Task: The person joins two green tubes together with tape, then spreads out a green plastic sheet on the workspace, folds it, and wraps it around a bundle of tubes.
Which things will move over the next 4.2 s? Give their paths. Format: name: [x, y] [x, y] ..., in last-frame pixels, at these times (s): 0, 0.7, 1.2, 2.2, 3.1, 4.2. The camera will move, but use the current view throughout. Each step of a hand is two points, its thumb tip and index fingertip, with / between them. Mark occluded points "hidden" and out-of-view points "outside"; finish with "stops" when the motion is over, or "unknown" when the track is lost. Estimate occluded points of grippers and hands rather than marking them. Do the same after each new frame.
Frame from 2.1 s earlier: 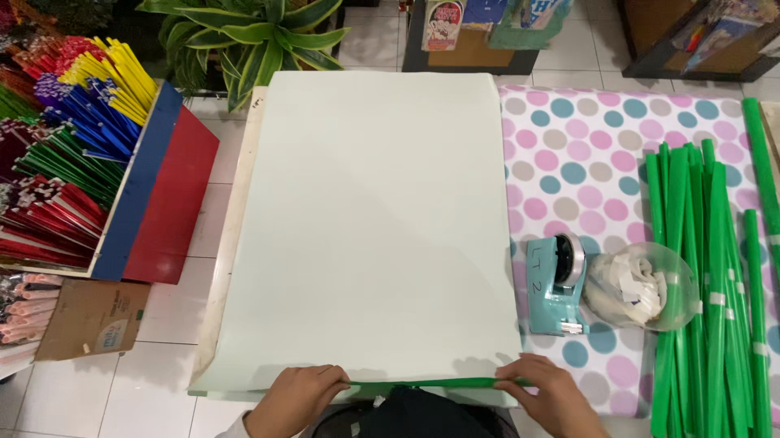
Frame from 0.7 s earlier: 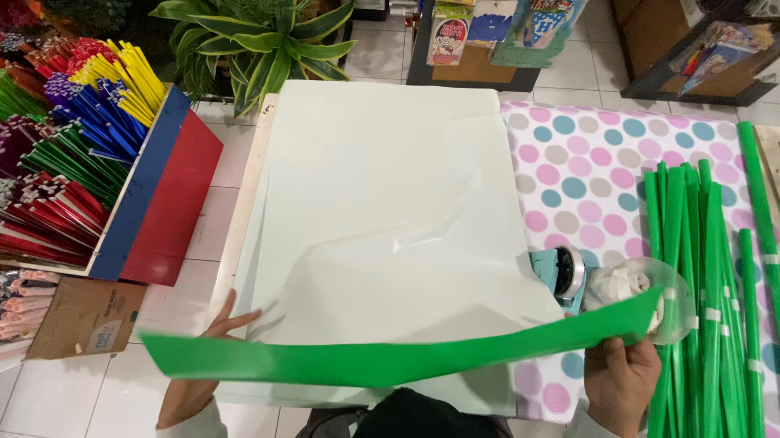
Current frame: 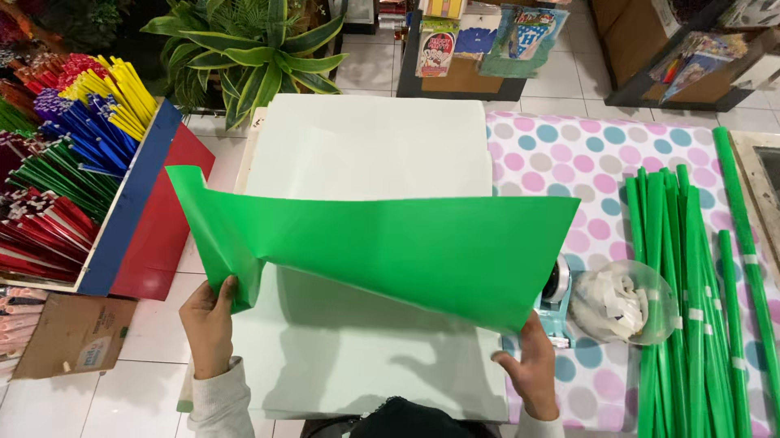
green plastic sheet with white back: [378, 249] [360, 293] [360, 315] [366, 307] [365, 294] [357, 279]
left hand: [231, 279]/[235, 278] [212, 292]/[199, 319] [232, 311]/[212, 307] [217, 322]/[225, 317] [241, 313]/[233, 319] [237, 296]/[229, 309]
right hand: [502, 354]/[513, 308] [498, 305]/[510, 322] [483, 323]/[498, 324] [506, 337]/[510, 350] [466, 327]/[506, 305] [482, 276]/[496, 288]

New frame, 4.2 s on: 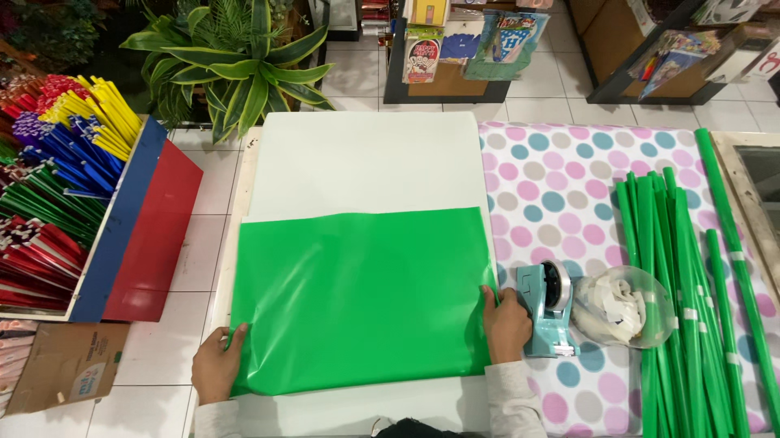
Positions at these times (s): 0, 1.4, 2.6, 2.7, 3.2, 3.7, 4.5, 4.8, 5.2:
green plastic sheet with white back: [363, 299] [361, 292] [360, 293] [360, 294] [363, 291] [365, 290] [375, 308] [380, 313] [389, 317]
left hand: [244, 325]/[236, 337] [390, 361]/[372, 319] [385, 365]/[372, 324] [377, 369]/[367, 329] [412, 219]/[406, 199] [426, 216]/[412, 203] [422, 233]/[420, 228] [421, 244]/[418, 240] [409, 249]/[409, 242]
right hand: [486, 289]/[499, 299] [486, 283]/[502, 297] [444, 236]/[476, 207] [447, 235]/[481, 209] [450, 238]/[482, 205] [449, 239]/[478, 205] [501, 227]/[500, 225] [514, 240]/[511, 236] [525, 240]/[524, 244]

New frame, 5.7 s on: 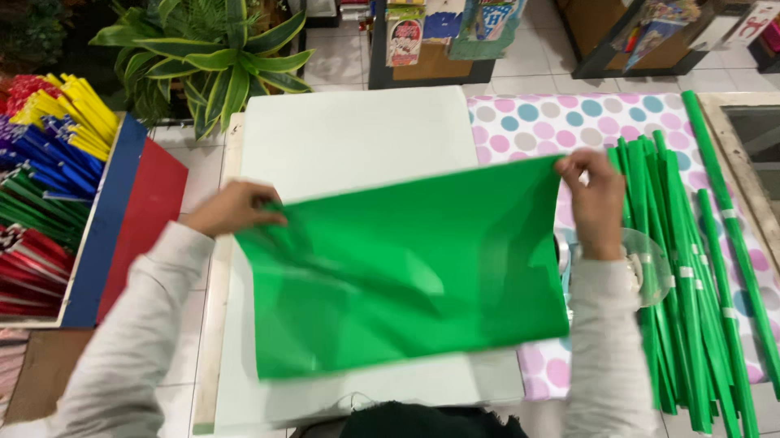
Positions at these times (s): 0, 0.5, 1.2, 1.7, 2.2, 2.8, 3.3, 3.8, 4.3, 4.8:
green plastic sheet with white back: [408, 270] [359, 179] [359, 235] [357, 236] [357, 236] [361, 231] [360, 233] stops
left hand: [283, 221]/[280, 209] [199, 253]/[205, 246] [276, 313]/[275, 319] [274, 316]/[273, 317] [270, 320]/[274, 322] [269, 324]/[275, 321] [268, 322]/[271, 321] [343, 284]/[322, 248] [417, 184]/[397, 149] [336, 172]/[321, 146]
right hand: [559, 161]/[565, 164] [622, 226]/[610, 230] [508, 308]/[511, 301] [463, 315]/[469, 325] [446, 296]/[445, 305] [494, 281]/[492, 291] [491, 283]/[490, 293] [491, 287]/[489, 297] [485, 287]/[483, 301] [491, 287]/[488, 305]

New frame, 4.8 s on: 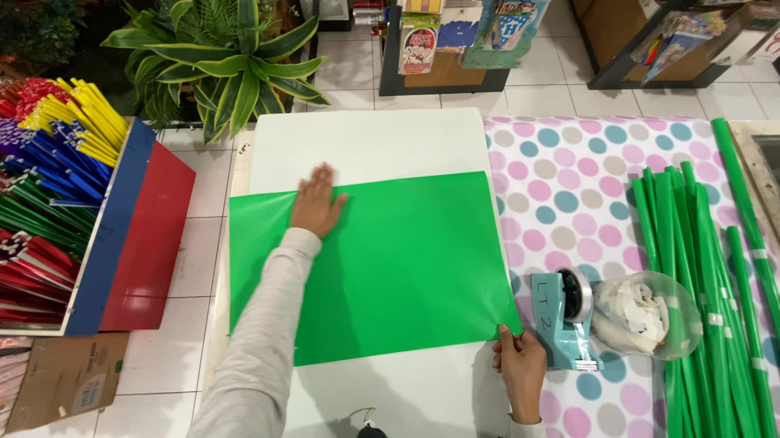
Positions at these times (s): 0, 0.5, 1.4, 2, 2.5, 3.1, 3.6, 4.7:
left hand: [345, 196]/[330, 168] [279, 190]/[241, 168] [343, 207]/[316, 184] [344, 208]/[316, 186] [435, 206]/[428, 180] [266, 194]/[247, 179] [386, 339]/[372, 293] [381, 351]/[393, 329]
right hand: [503, 326]/[500, 345] [503, 326]/[500, 343] [346, 222]/[348, 195] [448, 191]/[468, 169] stops

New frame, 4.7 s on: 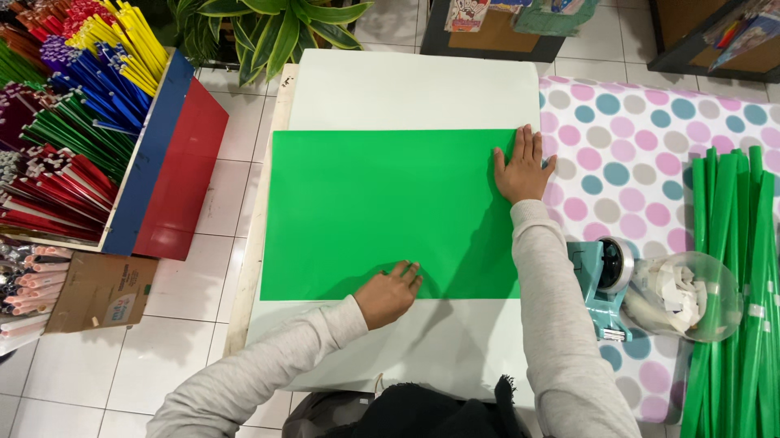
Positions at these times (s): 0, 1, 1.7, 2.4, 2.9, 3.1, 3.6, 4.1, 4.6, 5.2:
left hand: [404, 296]/[418, 278] [408, 295]/[416, 286] [403, 291]/[404, 290] [408, 296]/[408, 295] [409, 293]/[407, 292] [408, 292]/[408, 292] [410, 290]/[406, 293] [380, 294]/[382, 291] [324, 298]/[327, 294] [302, 301]/[298, 300]
right hand: [495, 148]/[519, 130] [426, 280]/[431, 258] [441, 289]/[443, 287] [443, 291]/[445, 286] [442, 290]/[444, 287] [442, 290]/[443, 286] [430, 290]/[425, 293] [424, 291]/[426, 293] stops

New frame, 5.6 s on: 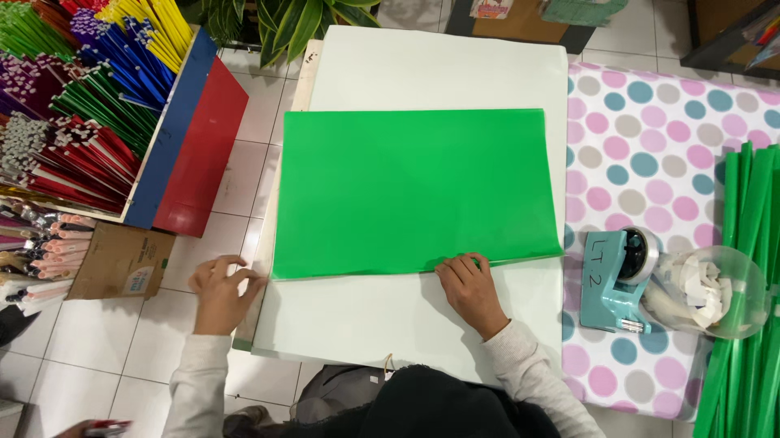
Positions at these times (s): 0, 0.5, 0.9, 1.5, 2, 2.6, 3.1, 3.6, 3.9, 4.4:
left hand: [264, 283]/[256, 282] [430, 283]/[432, 270] [429, 274]/[430, 273] [430, 275]/[433, 274] [431, 276]/[433, 275] [431, 275]/[432, 276] [430, 274]/[431, 274] [430, 275]/[432, 274] [413, 274]/[411, 272] [381, 268]/[379, 267]
right hand: [437, 270]/[439, 271] [437, 271]/[438, 271] [452, 272]/[452, 272] [504, 270]/[505, 270] [509, 277]/[511, 274] [538, 281]/[541, 280] [572, 271]/[568, 272] [456, 274]/[452, 276] [477, 278]/[467, 273] [508, 273]/[505, 272]

